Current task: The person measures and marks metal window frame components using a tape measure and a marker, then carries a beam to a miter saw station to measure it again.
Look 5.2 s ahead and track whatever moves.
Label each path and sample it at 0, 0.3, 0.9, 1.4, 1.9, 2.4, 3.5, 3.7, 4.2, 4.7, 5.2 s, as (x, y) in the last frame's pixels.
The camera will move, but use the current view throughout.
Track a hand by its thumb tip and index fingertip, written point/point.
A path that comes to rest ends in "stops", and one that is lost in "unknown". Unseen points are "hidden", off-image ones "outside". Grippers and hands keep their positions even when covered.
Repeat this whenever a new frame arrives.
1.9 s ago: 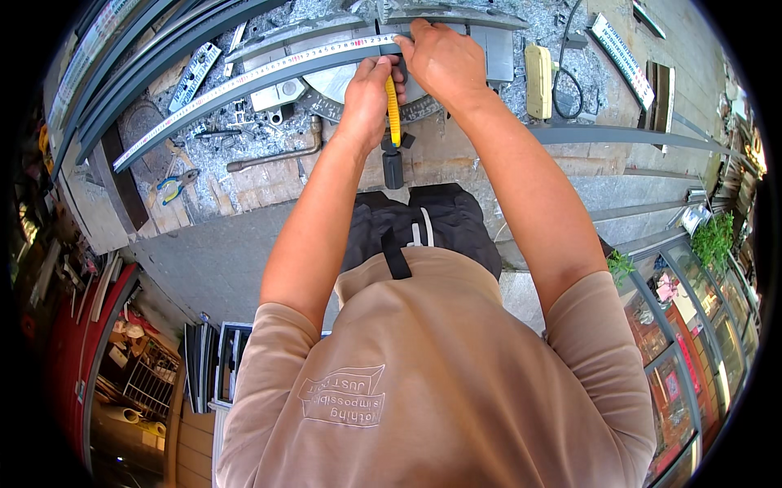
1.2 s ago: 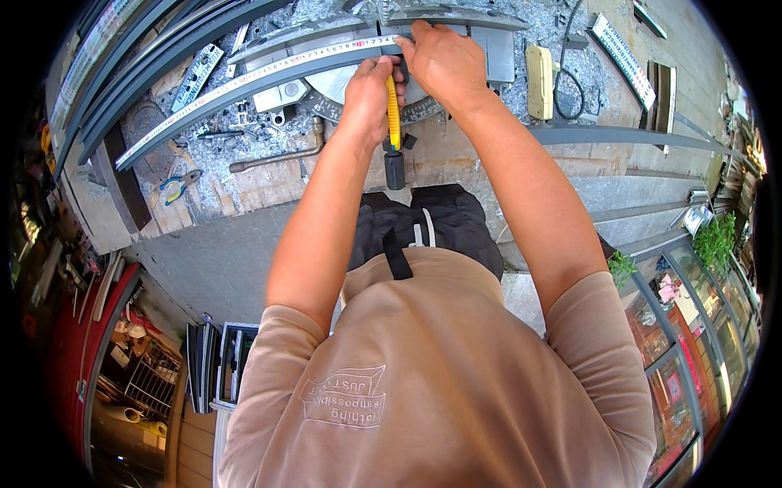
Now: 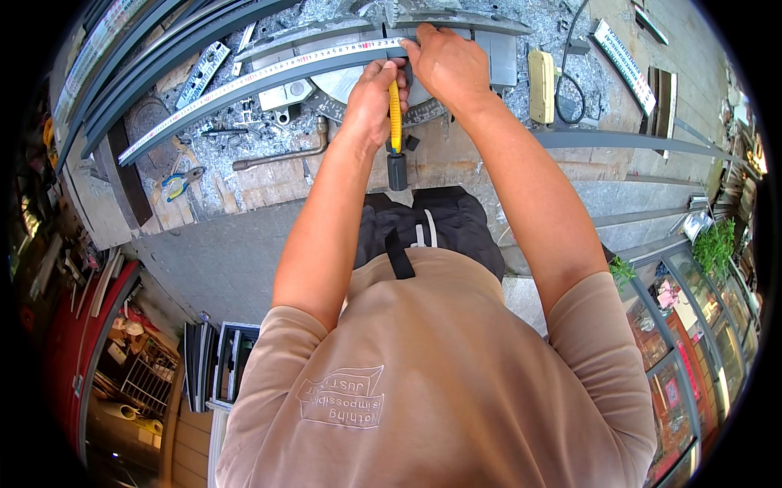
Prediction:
dark gray metal beam: (290, 74) (289, 75) (264, 86) (258, 86) (240, 95) (167, 134) (141, 191) (126, 177) (106, 165) (107, 160) (113, 159)
yellow tape measure: (290, 63) (288, 64) (261, 74) (263, 74) (275, 76) (274, 79) (434, 196) (427, 195) (403, 187) (399, 185) (391, 168)
yellow utility knife: (395, 113) (397, 114) (345, 167) (348, 146) stops
left hand: (392, 64)/(405, 65) (396, 66)/(406, 68) (320, 147)/(317, 147) (193, 123)/(213, 114) (173, 123)/(184, 106) (164, 135)/(175, 117) (216, 300)/(177, 258) (193, 288)/(161, 237) (149, 275)/(124, 218) (147, 269)/(126, 212) (117, 231)/(117, 185)
right hand: (410, 45)/(426, 42) (410, 45)/(427, 43) (412, 44)/(432, 42) (418, 44)/(438, 46) (411, 63)/(434, 64) (329, 111)/(341, 109) (387, 184)/(395, 134) (374, 185)/(385, 133) (346, 185)/(364, 130) (343, 183)/(359, 129) (338, 166)/(335, 110)

